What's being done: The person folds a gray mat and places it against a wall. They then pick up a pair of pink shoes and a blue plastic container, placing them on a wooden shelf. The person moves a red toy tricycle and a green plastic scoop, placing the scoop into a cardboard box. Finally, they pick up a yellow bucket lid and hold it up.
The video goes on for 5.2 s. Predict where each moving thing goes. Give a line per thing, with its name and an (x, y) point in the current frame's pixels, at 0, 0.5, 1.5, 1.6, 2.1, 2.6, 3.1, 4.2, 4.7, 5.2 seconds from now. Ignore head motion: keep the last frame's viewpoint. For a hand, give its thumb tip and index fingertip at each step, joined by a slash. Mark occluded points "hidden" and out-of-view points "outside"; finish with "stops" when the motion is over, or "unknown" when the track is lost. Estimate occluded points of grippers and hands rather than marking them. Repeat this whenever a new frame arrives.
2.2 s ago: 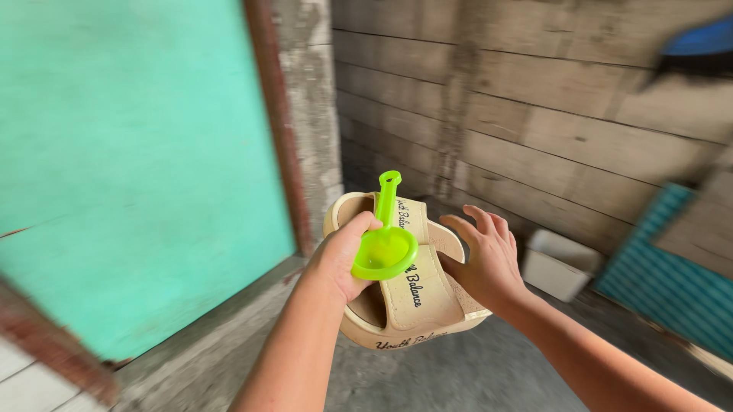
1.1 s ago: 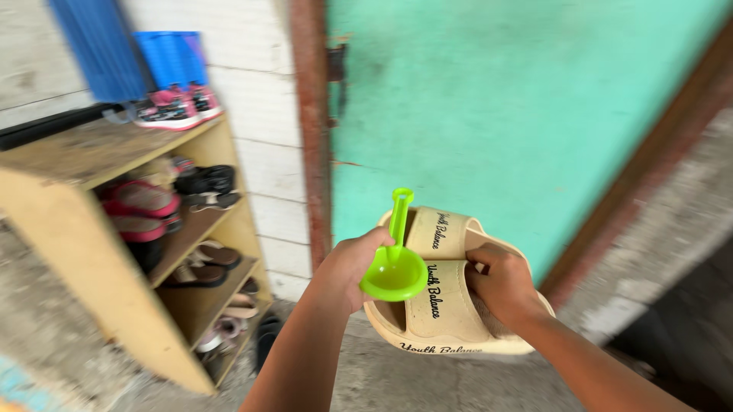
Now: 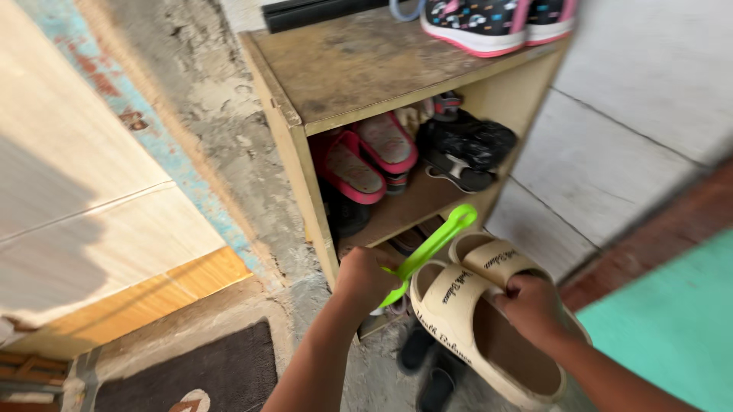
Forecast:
green plastic scoop: (424, 254) (376, 278) (377, 284) (374, 285) (376, 267) (377, 272) (379, 269) (379, 282) (399, 265) (384, 233)
pair of cream slide sandals: (495, 315) (407, 284) (384, 235) (382, 234) (373, 259) (375, 260) (378, 259) (377, 264) (372, 261) (358, 237)
pair of brown platform sandals with white straps: (412, 238) (412, 238) (412, 238) (412, 238) (403, 287) (413, 278) (414, 233) (419, 207) (424, 224) (421, 226)
left hand: (395, 286)/(397, 265) (375, 292)/(371, 283) (378, 292)/(371, 286) (377, 294)/(368, 288) (377, 285)/(367, 279) (380, 285)/(370, 281) (382, 287)/(374, 279) (380, 304)/(371, 295) (400, 293)/(387, 276) (377, 258)/(378, 257)
right hand: (493, 298)/(503, 303) (404, 269)/(410, 274) (377, 220)/(381, 219) (381, 217)/(383, 218) (405, 243)/(411, 218) (405, 236)/(412, 218) (405, 190)/(417, 190) (417, 165)/(422, 169) (433, 182)/(438, 184) (428, 185)/(432, 186)

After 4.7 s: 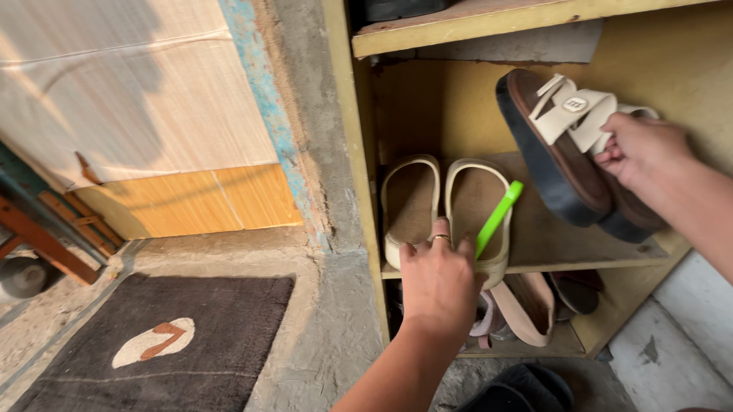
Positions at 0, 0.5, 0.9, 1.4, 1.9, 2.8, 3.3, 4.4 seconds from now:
green plastic scoop: (495, 223) (480, 173) (464, 197) (467, 200) (466, 197) (460, 195) (456, 192) (444, 246)
pair of cream slide sandals: (444, 212) (434, 179) (438, 180) (447, 176) stops
pair of brown platform sandals with white straps: (578, 149) (570, 150) (553, 165) (555, 166) (563, 165) (541, 152) (544, 163) (585, 125)
left hand: (481, 279)/(464, 239) (455, 214)/(458, 216) (474, 217)/(447, 215) (478, 217)/(448, 217) (478, 214)/(452, 212) (479, 201)/(451, 201) (475, 198)/(451, 201) (416, 285)/(411, 251)
right hand: (603, 126)/(614, 129) (593, 123)/(602, 125) (573, 146)/(574, 146) (532, 201)/(560, 173) (554, 222)/(587, 195) (548, 184)/(569, 159) (545, 206)/(575, 169) (482, 237)/(466, 223)

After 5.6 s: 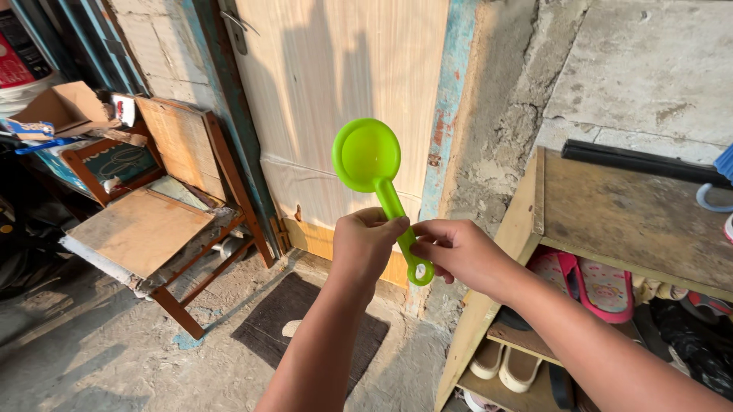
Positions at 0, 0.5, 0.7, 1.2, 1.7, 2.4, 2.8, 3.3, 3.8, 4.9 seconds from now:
green plastic scoop: (381, 189) (145, 170) outside outside outside outside outside outside (13, 122) outside
torn cardboard box with blue print: (63, 114) (63, 114) (63, 114) (63, 114) (63, 114) (63, 114) (63, 114) (80, 123) (112, 131) (12, 137)
left hand: (405, 219)/(398, 220) (174, 202)/(180, 203) outside outside outside outside outside outside (23, 125)/(26, 127) outside
right hand: (414, 246)/(404, 245) (214, 188)/(231, 177) (42, 182)/(75, 147) outside outside outside outside (82, 129)/(91, 130) (112, 153)/(116, 152) (126, 150)/(130, 152)

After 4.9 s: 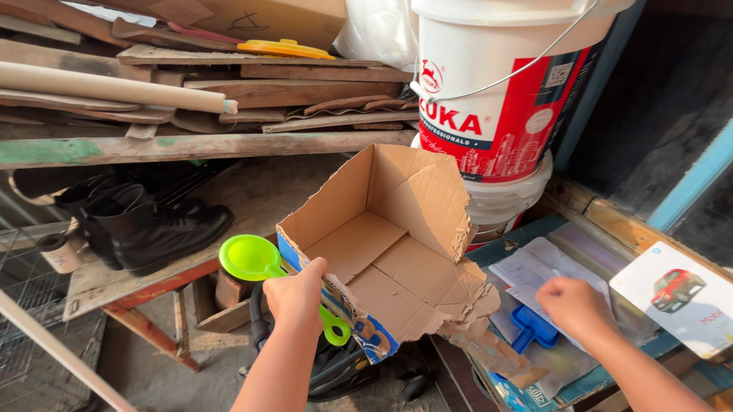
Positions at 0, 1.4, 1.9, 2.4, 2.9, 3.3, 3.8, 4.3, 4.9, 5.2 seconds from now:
green plastic scoop: (269, 271) (280, 281) (327, 270) (363, 279) (359, 282) (355, 282) (340, 289) (198, 350) outside hidden
torn cardboard box with blue print: (384, 252) (396, 269) (433, 262) (471, 264) (470, 275) (464, 277) (451, 269) (365, 309) outside outside
blue toy shovel: (531, 328) (547, 280) (603, 225) (470, 279) stops
white paper sheets: (544, 280) (544, 280) (569, 153) (464, 290) stops
white card with red car picture: (684, 298) (684, 298) (684, 298) (684, 298) (631, 272) (640, 210) outside stops
left hand: (321, 265)/(312, 279) (331, 275)/(309, 287) (381, 265)/(335, 285) (408, 276)/(380, 289) (404, 280)/(381, 290) (402, 281)/(367, 296) (384, 281)/(375, 285) (255, 337)/(256, 338) outside unknown
right hand: (538, 296)/(539, 298) (555, 329)/(558, 307) (606, 185)/(601, 178) (512, 259)/(513, 254) (653, 306)/(656, 305) (686, 251)/(692, 233) (493, 272)/(489, 269) (436, 322)/(423, 321) outside outside

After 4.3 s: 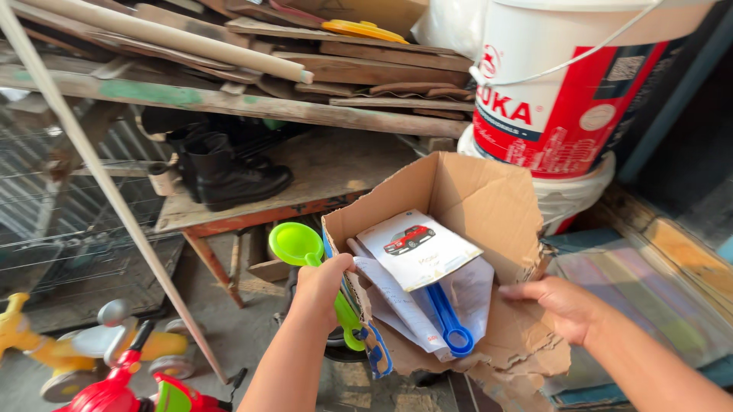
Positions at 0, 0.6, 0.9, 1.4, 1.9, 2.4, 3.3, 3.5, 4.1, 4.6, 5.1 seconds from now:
green plastic scoop: (309, 259) (195, 294) outside outside stops
torn cardboard box with blue print: (441, 263) (293, 323) outside outside outside outside outside outside outside outside outside
left hand: (353, 260)/(351, 263) outside/(83, 388) outside unknown
right hand: (505, 289)/(490, 288) (353, 364)/(344, 358) outside outside outside outside outside outside outside outside outside/(109, 411)

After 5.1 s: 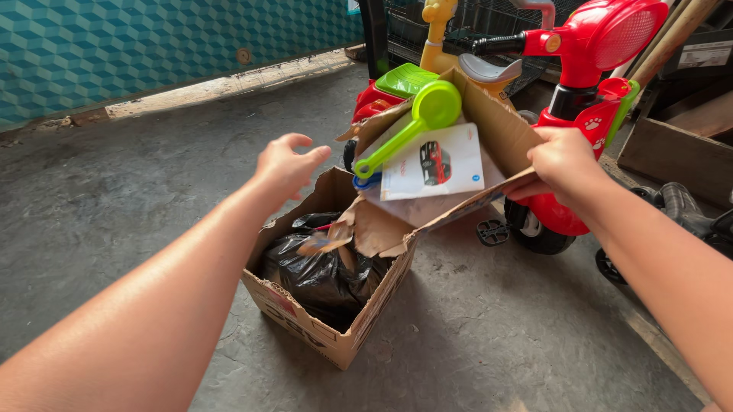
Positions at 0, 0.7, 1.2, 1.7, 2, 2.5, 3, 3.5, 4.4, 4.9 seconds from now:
torn cardboard box with blue print: (441, 160) (365, 169) (367, 178) (347, 179) (332, 193) (352, 203) (367, 216) (375, 229) stops
left hand: (328, 151)/(309, 144) (327, 211)/(326, 212) (300, 160)/(305, 151) (281, 169)/(288, 170) (267, 180)/(272, 180) (280, 195)/(282, 196) (317, 213)/(294, 191) (313, 222)/(316, 222) (351, 211)/(348, 186) (351, 217)/(342, 184)
right hand: (533, 155)/(510, 141) (410, 186)/(389, 162) (420, 216)/(397, 187) (391, 213)/(371, 190) (363, 245)/(353, 213) (405, 238)/(392, 217) (391, 270)/(409, 207) (409, 283)/(416, 227) (386, 295)/(405, 227) (387, 303)/(401, 232)

